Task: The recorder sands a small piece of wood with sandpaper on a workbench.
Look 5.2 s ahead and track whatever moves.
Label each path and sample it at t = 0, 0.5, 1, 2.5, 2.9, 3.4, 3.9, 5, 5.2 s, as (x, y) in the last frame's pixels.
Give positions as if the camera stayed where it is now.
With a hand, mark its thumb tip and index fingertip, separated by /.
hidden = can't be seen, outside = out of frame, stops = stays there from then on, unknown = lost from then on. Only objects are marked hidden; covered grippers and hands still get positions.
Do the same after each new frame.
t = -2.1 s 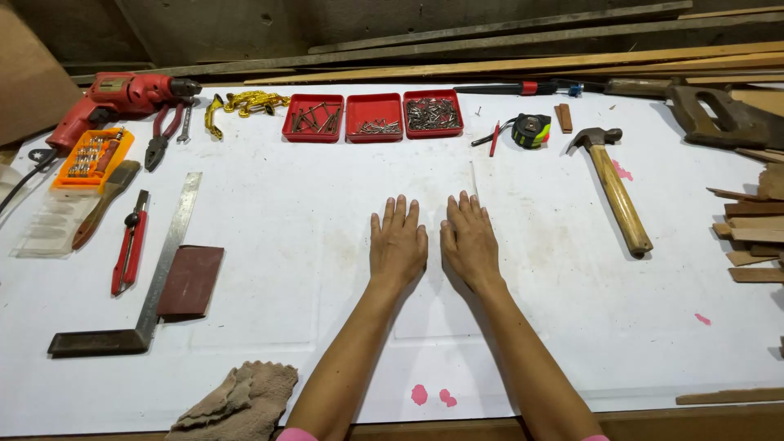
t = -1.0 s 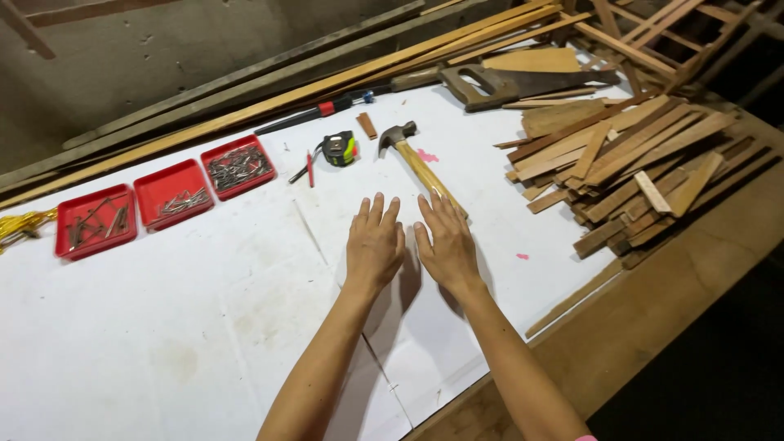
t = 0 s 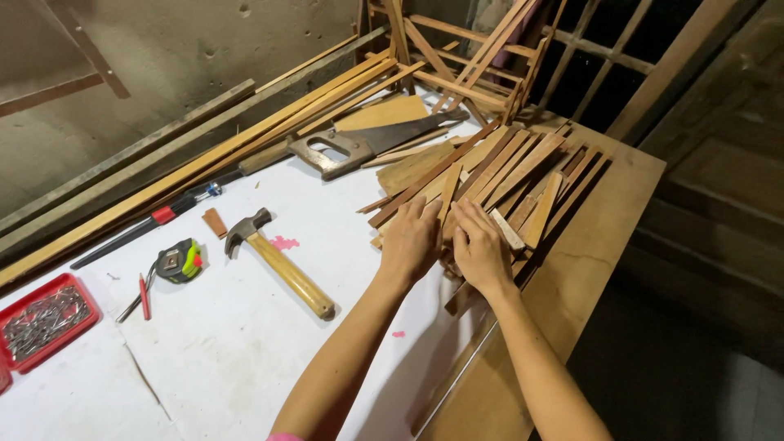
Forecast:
short flat wooden strip: hidden hidden hidden hidden hidden (475, 205) (400, 239) (198, 401) outside
bunch of long wooden slats: (505, 172) (506, 165) (478, 172) (460, 183) stops
left hand: (437, 225)/(438, 200) (463, 211)/(464, 197) (444, 200)/(451, 179) (463, 208)/(468, 197) (463, 212)/(462, 201) (424, 232)/(418, 219) (352, 269)/(348, 259) outside outside
right hand: (460, 226)/(456, 204) (493, 203)/(486, 191) (487, 215)/(481, 211) (495, 214)/(487, 192) (486, 202)/(473, 191) (449, 215)/(427, 204) (372, 258)/(353, 249) outside outside

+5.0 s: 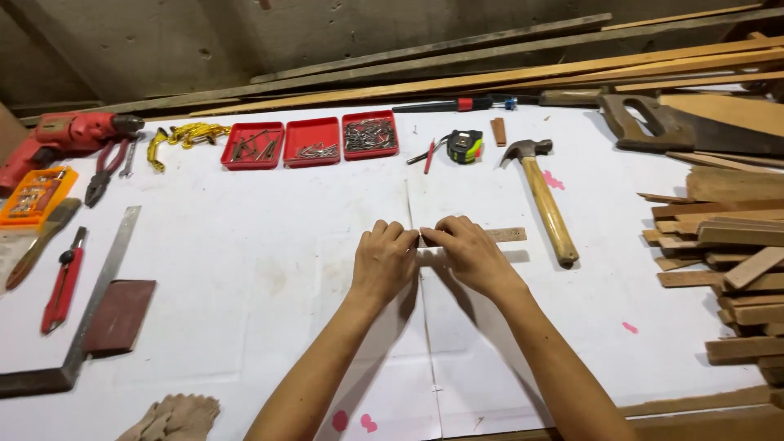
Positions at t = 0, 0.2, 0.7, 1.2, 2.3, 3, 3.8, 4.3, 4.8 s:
short flat wooden strip: (468, 238) (427, 239) (360, 243) (349, 243) stops
folded maroon sandpaper: (119, 316) (119, 316) (119, 316) (119, 316) (119, 316) (126, 310) (268, 243) (364, 237) (323, 238)
left hand: (412, 243)/(413, 238) (374, 250)/(374, 242) (312, 252)/(313, 244) (299, 256)/(304, 238) outside/(149, 414) (134, 342)/(104, 316) (268, 276)/(243, 230) (373, 259)/(357, 225) (332, 255)/(314, 231)
right hand: (443, 251)/(422, 232) (399, 255)/(381, 237) (342, 254)/(320, 238) (333, 255)/(309, 239) (177, 433)/(165, 413) (151, 325)/(113, 287) (282, 242)/(261, 214) (385, 248)/(377, 200) (379, 245)/(365, 209)

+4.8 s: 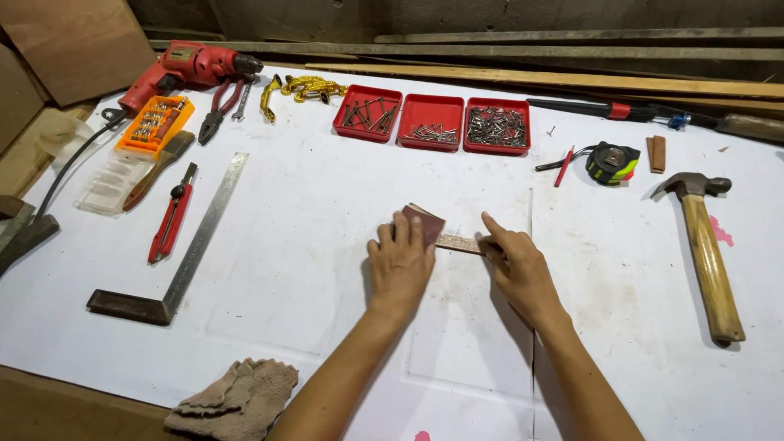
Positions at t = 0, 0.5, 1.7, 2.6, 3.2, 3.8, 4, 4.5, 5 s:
folded maroon sandpaper: (419, 229) (462, 238) (426, 228) (453, 233) (450, 235) (414, 222) (449, 233) (424, 225) (393, 217)
left hand: (431, 252)/(413, 220) (474, 261)/(460, 230) (434, 253)/(430, 221) (458, 255)/(457, 227) (460, 258)/(455, 232) (421, 247)/(414, 218) (458, 258)/(455, 231) (431, 248)/(425, 221) (404, 237)/(396, 214)
right hand: (486, 255)/(483, 212) (486, 255)/(483, 243) (484, 255)/(479, 241) stops

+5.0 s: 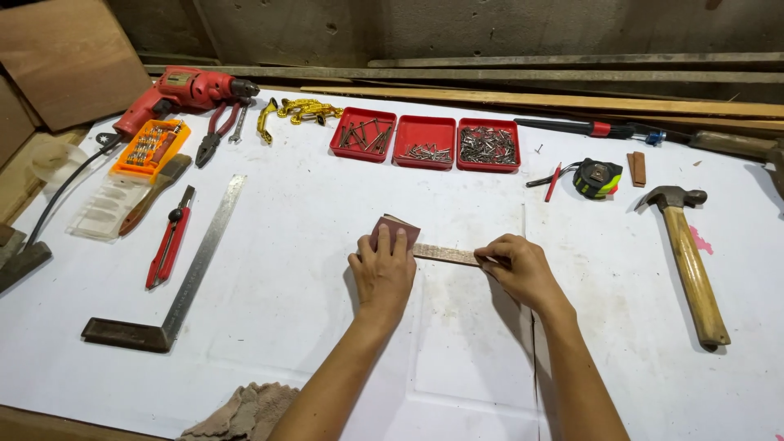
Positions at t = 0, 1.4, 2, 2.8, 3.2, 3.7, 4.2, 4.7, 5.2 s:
short flat wooden strip: (443, 254) (434, 245) (436, 247) (431, 248) stops
folded maroon sandpaper: (394, 236) (389, 227) (405, 230) (392, 225) (448, 243) (404, 229) (380, 225) (436, 236) (437, 237)
left hand: (408, 256)/(399, 233) (405, 245)/(395, 225) (419, 250)/(411, 228) (409, 243)/(398, 223) (460, 264)/(455, 240) (417, 249)/(410, 227) (393, 242)/(386, 222) (446, 259)/(440, 235) (448, 260)/(444, 235)
right hand: (481, 267)/(477, 254) (469, 257)/(467, 244) (470, 257)/(468, 246) (471, 255)/(465, 241) (471, 259)/(469, 248) stops

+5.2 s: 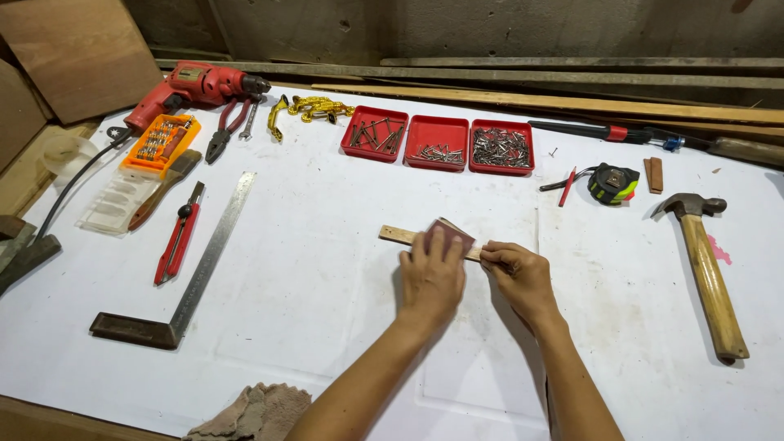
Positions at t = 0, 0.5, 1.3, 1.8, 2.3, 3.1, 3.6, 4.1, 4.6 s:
short flat wooden strip: (440, 245) (437, 246) (442, 249) (451, 260) stops
folded maroon sandpaper: (448, 240) (392, 226) (404, 228) (462, 240) (443, 257) (456, 261) (442, 267) (507, 253) (486, 256)
left hand: (460, 264)/(456, 238) (402, 245)/(397, 224) (419, 249)/(410, 226) (477, 264)/(463, 241) (417, 266)/(419, 244) (397, 278)/(411, 259) (405, 279)/(407, 283) (408, 275)/(413, 269) (409, 278)/(416, 274)
right hand: (484, 263)/(480, 253) (484, 265)/(481, 257) (481, 263)/(469, 241) (483, 271)/(495, 222) (460, 267)/(450, 246) (458, 285)/(449, 251) (442, 288)/(430, 253) (497, 268)/(497, 235) (479, 278)/(474, 243)

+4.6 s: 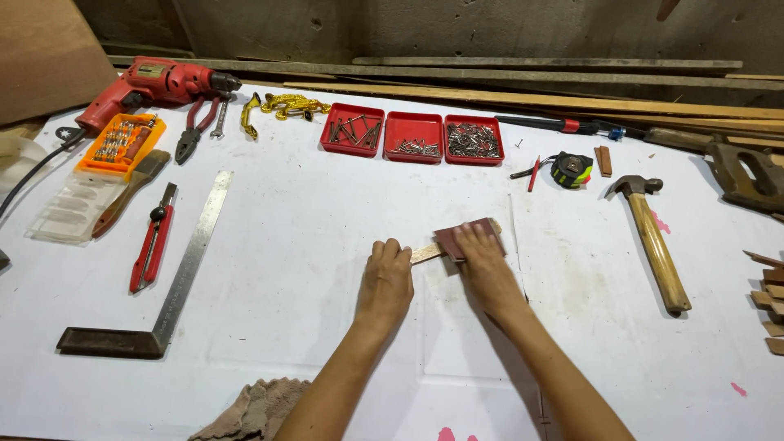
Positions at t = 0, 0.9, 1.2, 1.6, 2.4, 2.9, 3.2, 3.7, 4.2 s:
folded maroon sandpaper: (469, 240) (492, 234) (463, 247) (471, 243) (447, 252) (474, 237) (449, 248) (472, 238) (486, 232)
right hand: (463, 261)/(457, 228) (485, 251)/(481, 220) (461, 268)/(455, 232) (465, 262)/(458, 231) (446, 272)/(436, 239) (476, 252)/(465, 221) (452, 268)/(439, 234) (480, 252)/(463, 221) (486, 251)/(476, 218)

